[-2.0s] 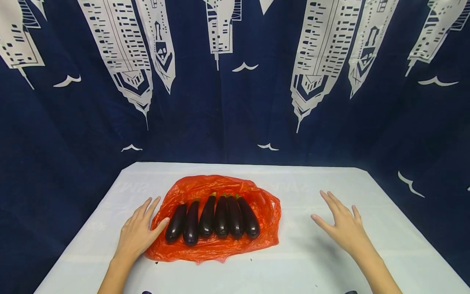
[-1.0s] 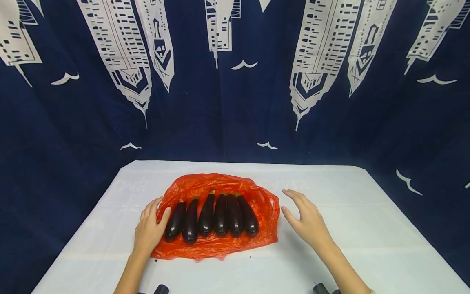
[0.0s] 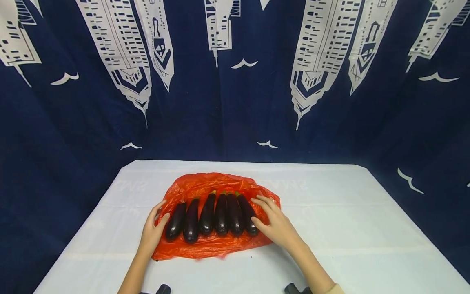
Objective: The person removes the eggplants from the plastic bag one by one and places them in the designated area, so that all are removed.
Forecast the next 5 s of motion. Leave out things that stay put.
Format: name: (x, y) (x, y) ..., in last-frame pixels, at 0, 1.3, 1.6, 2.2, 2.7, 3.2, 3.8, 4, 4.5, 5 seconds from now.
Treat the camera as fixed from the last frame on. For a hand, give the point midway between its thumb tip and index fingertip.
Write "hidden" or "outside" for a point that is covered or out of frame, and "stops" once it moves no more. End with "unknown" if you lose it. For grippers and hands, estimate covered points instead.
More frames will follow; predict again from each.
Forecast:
dark purple eggplant: (248, 216) (249, 216) (248, 216) (249, 220) (254, 221) (258, 223) (266, 229) (268, 229) (285, 221) (295, 214)
right hand: (256, 209) (249, 224) (250, 225) (251, 229) (255, 230) (260, 233) (269, 243) (272, 245) (287, 236) (296, 226)

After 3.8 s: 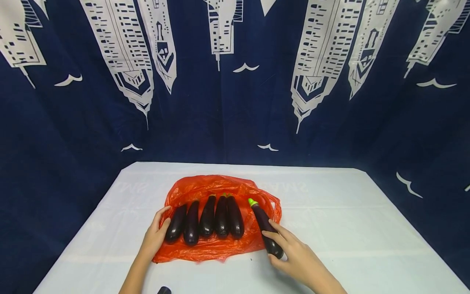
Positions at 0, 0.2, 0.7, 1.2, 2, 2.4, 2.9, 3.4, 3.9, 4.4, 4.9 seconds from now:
dark purple eggplant: (267, 230) (269, 231) (286, 223) (296, 215) (288, 218) (289, 222) (291, 224) stops
right hand: (270, 245) (273, 247) (288, 238) (296, 228) (289, 230) (289, 233) (289, 237) (294, 230) (283, 224) (265, 221) (251, 216)

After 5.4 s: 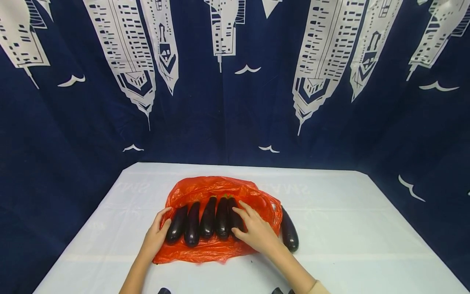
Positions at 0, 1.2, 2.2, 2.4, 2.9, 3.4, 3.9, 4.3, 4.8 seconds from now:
dark purple eggplant: (236, 219) (236, 218) (241, 220) (242, 221) (245, 224) (260, 223) (282, 217) (294, 209) (300, 213)
right hand: (237, 219) (237, 228) (242, 230) (243, 232) (248, 238) (263, 238) (286, 231) (297, 221) (302, 222)

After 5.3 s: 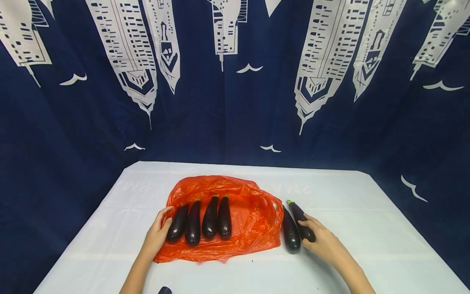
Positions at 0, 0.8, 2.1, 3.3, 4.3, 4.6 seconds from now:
right hand: (306, 232) (305, 236) (289, 223) (239, 218) (222, 230) (224, 230)

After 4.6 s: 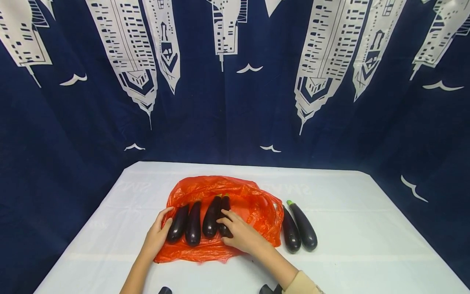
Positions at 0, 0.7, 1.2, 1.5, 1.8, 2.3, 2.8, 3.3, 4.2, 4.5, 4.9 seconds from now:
dark purple eggplant: (225, 217) (226, 218) (229, 219) (231, 219) (233, 221) (240, 223) (248, 230) (265, 231) (313, 213) (321, 212) (318, 218)
right hand: (224, 230) (227, 230) (230, 231) (230, 232) (235, 233) (244, 239) (252, 250) (269, 254) (317, 230) (325, 226) (323, 230)

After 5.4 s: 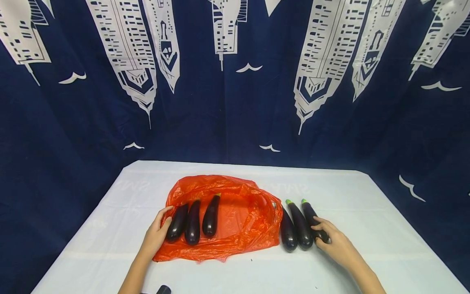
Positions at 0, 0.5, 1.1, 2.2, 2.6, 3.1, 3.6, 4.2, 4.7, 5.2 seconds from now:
right hand: (318, 233) (315, 233) (308, 231) (268, 222) (246, 218) (227, 217) (214, 222) (209, 229) (212, 229) (215, 228)

